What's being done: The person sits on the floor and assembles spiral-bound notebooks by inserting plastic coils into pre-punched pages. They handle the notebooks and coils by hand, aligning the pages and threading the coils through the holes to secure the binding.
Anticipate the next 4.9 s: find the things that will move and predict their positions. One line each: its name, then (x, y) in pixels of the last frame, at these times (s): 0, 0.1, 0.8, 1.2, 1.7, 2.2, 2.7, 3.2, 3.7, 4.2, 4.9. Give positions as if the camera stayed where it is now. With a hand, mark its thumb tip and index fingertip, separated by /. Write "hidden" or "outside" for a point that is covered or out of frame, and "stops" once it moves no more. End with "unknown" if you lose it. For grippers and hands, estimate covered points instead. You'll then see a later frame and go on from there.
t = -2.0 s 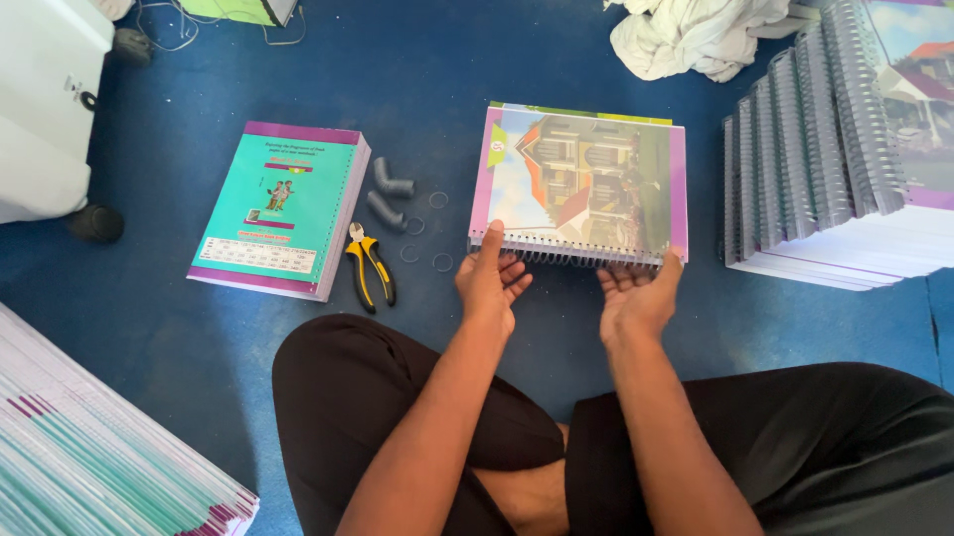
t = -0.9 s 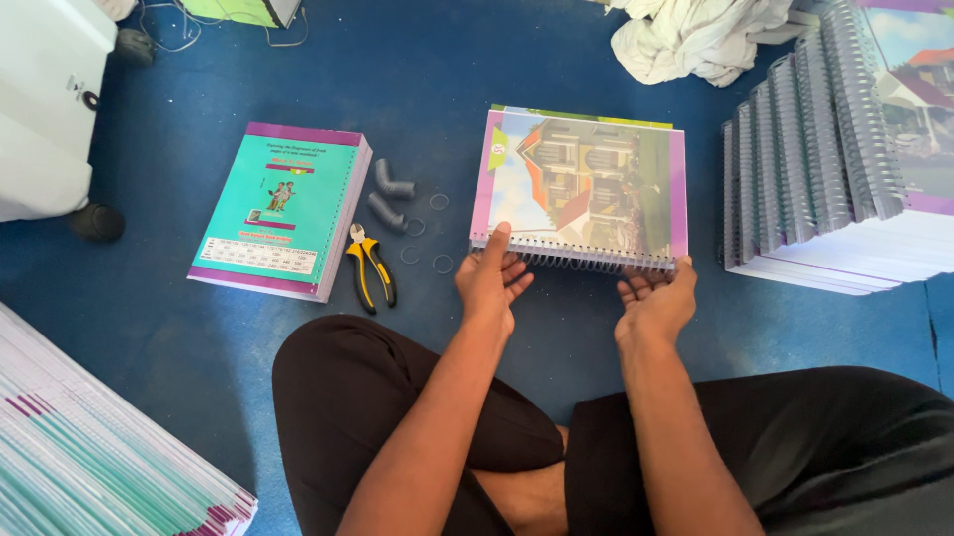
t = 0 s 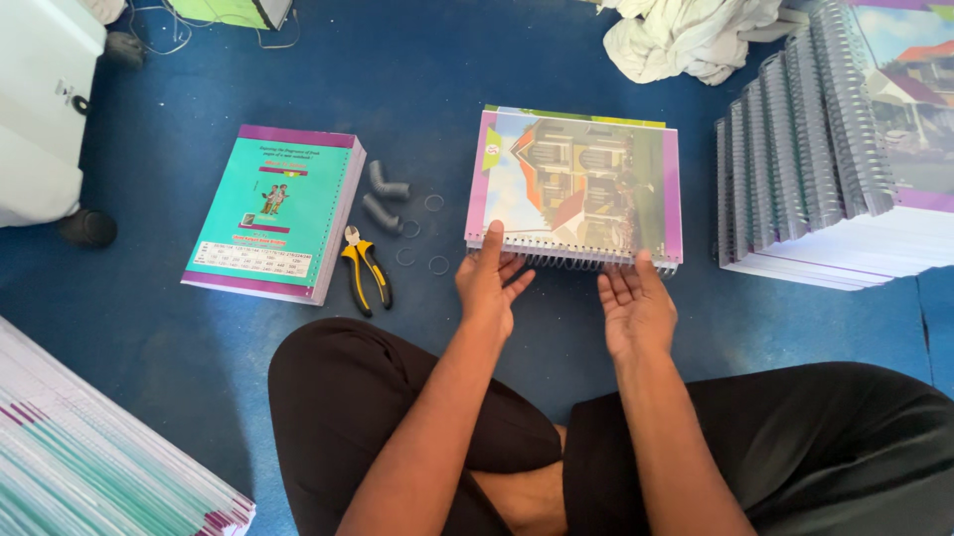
purple-edged spiral notebook with house cover: (575, 188) (579, 186) (578, 188) (580, 184) (582, 188) (590, 171) (591, 168) (603, 215) (580, 240) stops
left hand: (497, 226)/(503, 243) (498, 231)/(507, 235) (504, 231)/(509, 237) (521, 236)/(520, 240) (468, 222)/(465, 200) (484, 215)/(471, 167) (490, 206)/(478, 170) (484, 204)/(462, 177) (488, 224)/(472, 195) (511, 238)/(477, 192) (504, 234)/(475, 184)
right hand: (646, 255)/(634, 257) (650, 248)/(634, 256) (632, 248)/(622, 255) (649, 249)/(633, 255) (695, 249)/(716, 232) (703, 237)/(711, 187) (697, 220)/(711, 187) (737, 210)/(756, 179) (686, 235)/(704, 203) (647, 252)/(674, 218) (658, 253)/(692, 200)

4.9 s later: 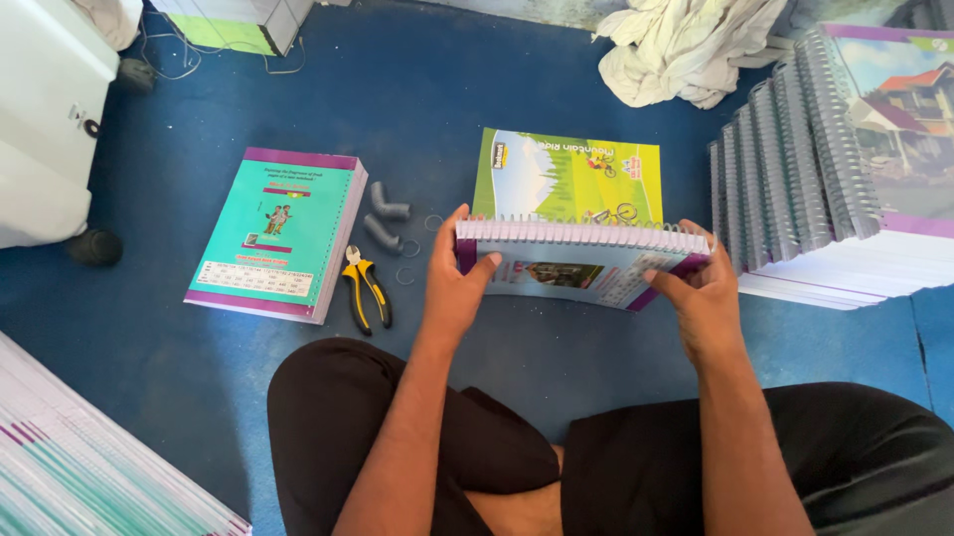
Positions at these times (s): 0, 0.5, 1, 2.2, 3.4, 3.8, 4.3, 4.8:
left hand: (498, 256)/(469, 207) (495, 247)/(481, 222) (493, 252)/(459, 204) (490, 247)/(450, 187) (693, 244)/(701, 227) (690, 245)/(698, 232) (694, 245)/(697, 227) (699, 249)/(703, 239)
right hand: (649, 274)/(680, 223) (645, 263)/(666, 237) (641, 272)/(673, 220) (643, 267)/(666, 237) (708, 247)/(698, 246) (709, 243)/(697, 247) (699, 247)/(691, 249) (710, 244)/(700, 244)

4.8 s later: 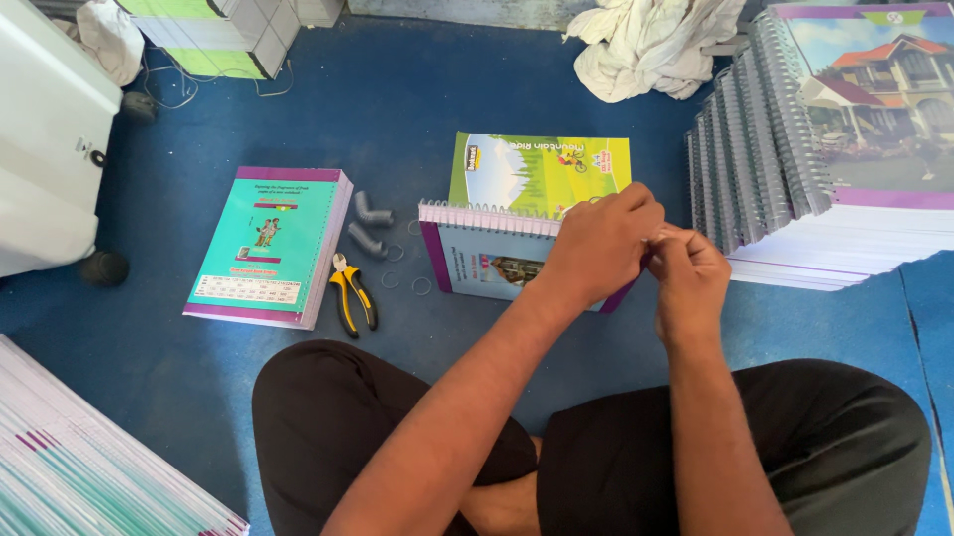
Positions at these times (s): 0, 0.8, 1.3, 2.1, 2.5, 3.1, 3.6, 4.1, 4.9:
left hand: (646, 238)/(647, 228) (642, 237)/(650, 228) (644, 243)/(656, 205) (635, 253)/(635, 214) (462, 245)/(452, 204) (458, 239)/(445, 217) (466, 251)/(444, 213) (464, 248)/(447, 221) (490, 224)/(472, 186)
right hand: (663, 233)/(654, 234) (669, 230)/(656, 225) (667, 224)/(658, 223) (650, 250)/(648, 208) (603, 257)/(620, 233) (600, 251)/(620, 230) (605, 252)/(628, 213) (610, 247)/(630, 219) (602, 255)/(624, 228)

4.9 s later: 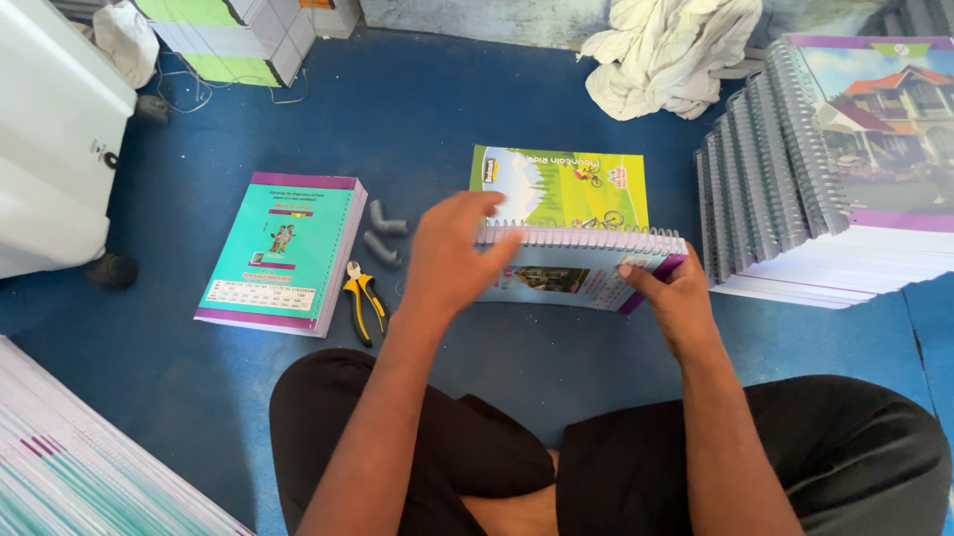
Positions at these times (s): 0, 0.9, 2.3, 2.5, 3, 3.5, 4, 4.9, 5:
purple-edged spiral notebook with house cover: (559, 266) (574, 277) (578, 269) (565, 274) (525, 286) (551, 269) (554, 265) (547, 265) (545, 264)
left hand: (517, 237)/(500, 199) (587, 262)/(585, 232) (537, 183)/(608, 163) (519, 217)/(551, 214) (484, 280)/(493, 257) (531, 254)/(536, 236) (483, 258)/(472, 223) (475, 258)/(458, 236) (474, 263)/(456, 236)
right hand: (622, 269)/(644, 243) (660, 264)/(690, 229) (611, 268)/(577, 265) (592, 277)/(562, 281) (645, 254)/(621, 249) (621, 272)/(638, 248) (618, 274)/(636, 243) (622, 266)/(647, 237) (609, 269)/(630, 238)

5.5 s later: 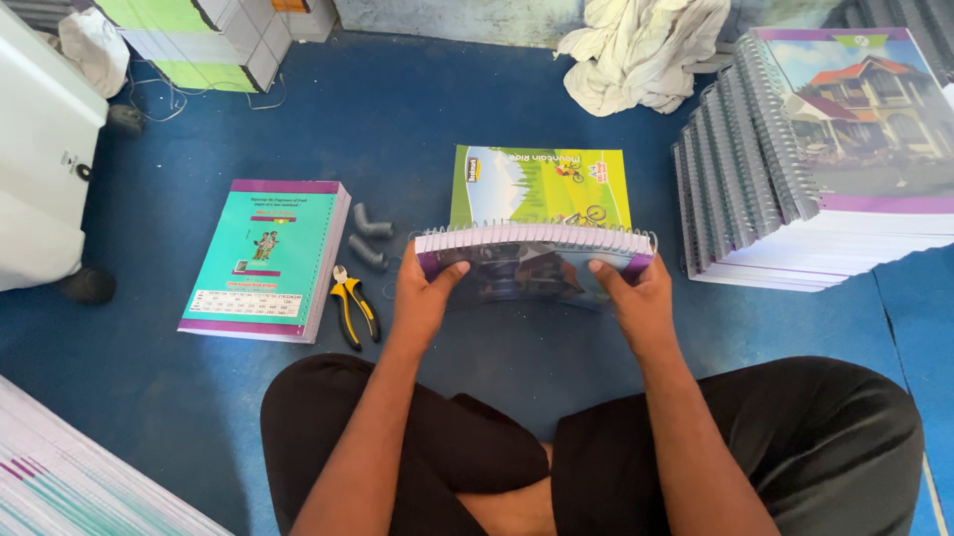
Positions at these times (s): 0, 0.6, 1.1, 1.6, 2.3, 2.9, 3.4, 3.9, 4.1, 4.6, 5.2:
left hand: (466, 263)/(449, 241) (469, 263)/(453, 243) (564, 237)/(554, 197) (644, 253)/(649, 228) (655, 246)/(655, 232) (656, 238)/(648, 223) (655, 238)/(650, 223) (652, 250)/(655, 241) (653, 243)/(661, 228) (652, 240)/(659, 228) (652, 249)/(647, 227)
right hand: (595, 263)/(609, 243) (619, 263)/(637, 233) (613, 265)/(620, 244) (650, 262)/(652, 229) (673, 240)/(667, 247) (662, 243)/(655, 249) (667, 236)/(657, 242) (674, 233)/(660, 231) (677, 233)/(665, 229) (674, 229)/(660, 226) (669, 225)/(665, 236)

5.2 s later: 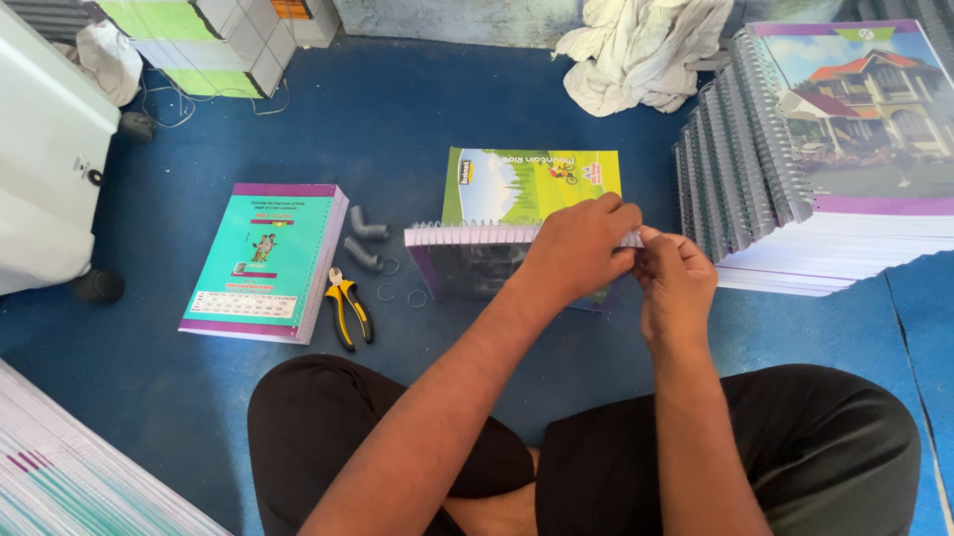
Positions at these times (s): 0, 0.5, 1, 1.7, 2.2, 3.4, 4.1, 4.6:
purple-edged spiral notebook with house cover: (519, 264) (518, 270) (524, 266) (526, 263) (526, 267) (525, 271) (536, 270) (632, 177)
left hand: (631, 252)/(626, 230) (621, 263)/(617, 219) (442, 265)/(427, 235) (454, 264)/(443, 242) (457, 269)/(445, 243) (446, 280)/(448, 253) (446, 272)/(403, 244) (559, 251)/(556, 228)
right hand: (650, 228)/(647, 239) (633, 255)/(632, 217) (598, 264)/(617, 234) (599, 259)/(610, 233) (590, 267)/(605, 242) (513, 265)/(500, 224) (526, 259)/(519, 218) (678, 153)/(681, 119)

